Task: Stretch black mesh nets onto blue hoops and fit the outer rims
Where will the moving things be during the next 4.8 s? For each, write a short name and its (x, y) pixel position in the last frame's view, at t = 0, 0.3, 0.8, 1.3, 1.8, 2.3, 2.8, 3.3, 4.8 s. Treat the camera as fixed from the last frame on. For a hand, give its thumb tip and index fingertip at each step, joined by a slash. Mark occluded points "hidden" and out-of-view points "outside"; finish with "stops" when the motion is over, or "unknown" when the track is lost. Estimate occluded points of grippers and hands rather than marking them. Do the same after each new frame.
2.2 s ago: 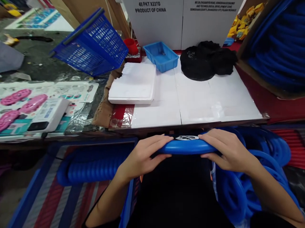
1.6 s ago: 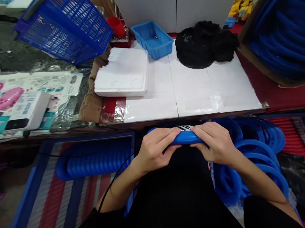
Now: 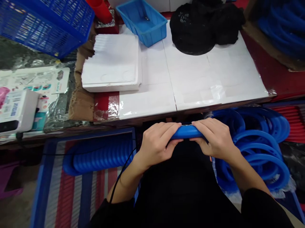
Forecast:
blue rimmed hoop with black mesh: (186, 132) (180, 136) (190, 135) (191, 135) (189, 133) (189, 131) (183, 127) (185, 128) (181, 135)
left hand: (183, 139)/(185, 125) (164, 151)/(166, 134) (185, 142)/(190, 128) (182, 156)/(185, 130) (177, 146)/(178, 128) (185, 143)/(188, 126) (176, 139)/(179, 124) (183, 140)/(185, 123) (179, 153)/(185, 140)
right hand: (191, 137)/(189, 124) (197, 147)/(193, 127) (195, 141)/(193, 128) (207, 147)/(202, 129) (200, 140)/(199, 120) (202, 136)/(199, 121) (191, 141)/(189, 117) (191, 137)/(190, 123) (188, 152)/(184, 138)

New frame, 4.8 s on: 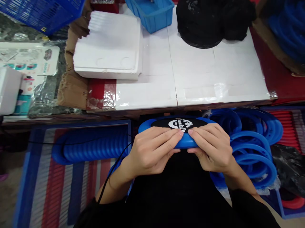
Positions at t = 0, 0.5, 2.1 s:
left hand: (178, 149)/(186, 136) (169, 138)/(174, 123) (178, 144)/(180, 130)
right hand: (187, 148)/(185, 134) (197, 142)/(197, 126) (186, 144)/(184, 130)

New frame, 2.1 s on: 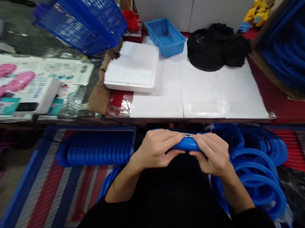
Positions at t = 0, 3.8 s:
left hand: (185, 153)/(188, 140) (202, 74)/(206, 80)
right hand: (192, 154)/(192, 141) (275, 128)/(264, 121)

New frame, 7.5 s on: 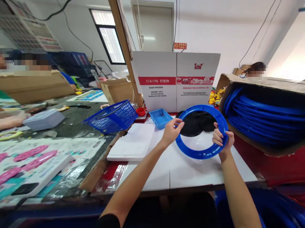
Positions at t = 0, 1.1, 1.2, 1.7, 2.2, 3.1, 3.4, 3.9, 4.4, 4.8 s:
blue plastic hoop: (201, 132) (179, 160) (178, 160) (177, 158) (177, 158) (177, 158) (177, 158) (180, 161) (176, 152) (178, 165)
black Throw Ball mesh net: hidden (210, 123) (211, 127) (182, 153) (182, 164) (181, 158) (178, 149) (182, 152) (177, 154) (179, 159)
left hand: (184, 122)/(183, 122) (161, 143)/(171, 132) (165, 143)/(171, 130) (177, 141)/(177, 136) (177, 152)/(174, 157) (177, 148)/(179, 146) (172, 140)/(173, 137) (181, 165)/(182, 158) (175, 169)/(186, 158) (176, 174)/(187, 160)
right hand: (224, 131)/(217, 122) (217, 119)/(216, 122) (214, 119)/(213, 122) (184, 132)/(188, 139) (189, 151)/(194, 152) (183, 150)/(189, 153) (193, 135)/(197, 134) (198, 155)/(198, 142) (191, 145)/(192, 135) (188, 140)/(184, 133)

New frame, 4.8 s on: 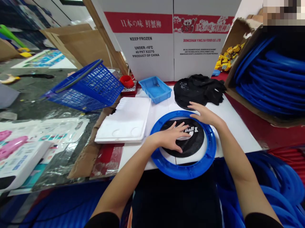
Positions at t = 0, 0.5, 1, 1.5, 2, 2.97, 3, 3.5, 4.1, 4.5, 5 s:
black Throw Ball mesh net: (183, 136) (182, 144) (181, 144) (180, 143) (181, 141) (181, 139) stops
left hand: (181, 152)/(192, 137) (184, 144)/(186, 127) (182, 133)/(183, 130) (179, 120)/(183, 120) (179, 117)/(182, 116) (182, 142)/(183, 134) (181, 142)/(183, 133) (178, 143)/(182, 134) (172, 122)/(177, 118) (172, 117)/(177, 115) (176, 123)/(186, 119)
right hand: (192, 115)/(187, 107) (194, 116)/(188, 114) (191, 138)/(189, 130) (186, 126)/(185, 122) (186, 117)/(188, 120) (186, 115)/(188, 117) (186, 115)/(188, 117) (187, 116)/(189, 117) stops

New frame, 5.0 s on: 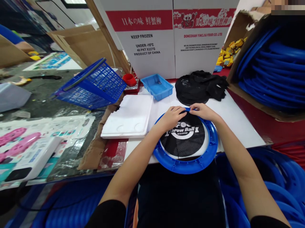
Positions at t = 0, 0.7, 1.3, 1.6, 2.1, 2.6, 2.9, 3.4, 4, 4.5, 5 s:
black Throw Ball mesh net: (183, 134) (183, 133) (184, 133) (183, 132) (183, 131) (180, 129) (180, 125) (180, 130) (181, 135) stops
left hand: (177, 118)/(187, 114) (177, 120)/(188, 114) (178, 118)/(187, 113) (178, 118)/(186, 114) (181, 146)/(186, 138) (181, 137)/(183, 140) (188, 141)/(187, 131) (182, 145)/(186, 145) (183, 159)/(188, 161) (182, 160)/(188, 164) (182, 161)/(186, 164)
right hand: (190, 111)/(190, 112) (188, 110)/(190, 111) (190, 110)/(191, 112) (188, 111)/(192, 112) (189, 110)/(192, 112) (183, 147)/(175, 136) (188, 132)/(185, 131) (192, 143)/(187, 141) (192, 161)/(190, 163) stops

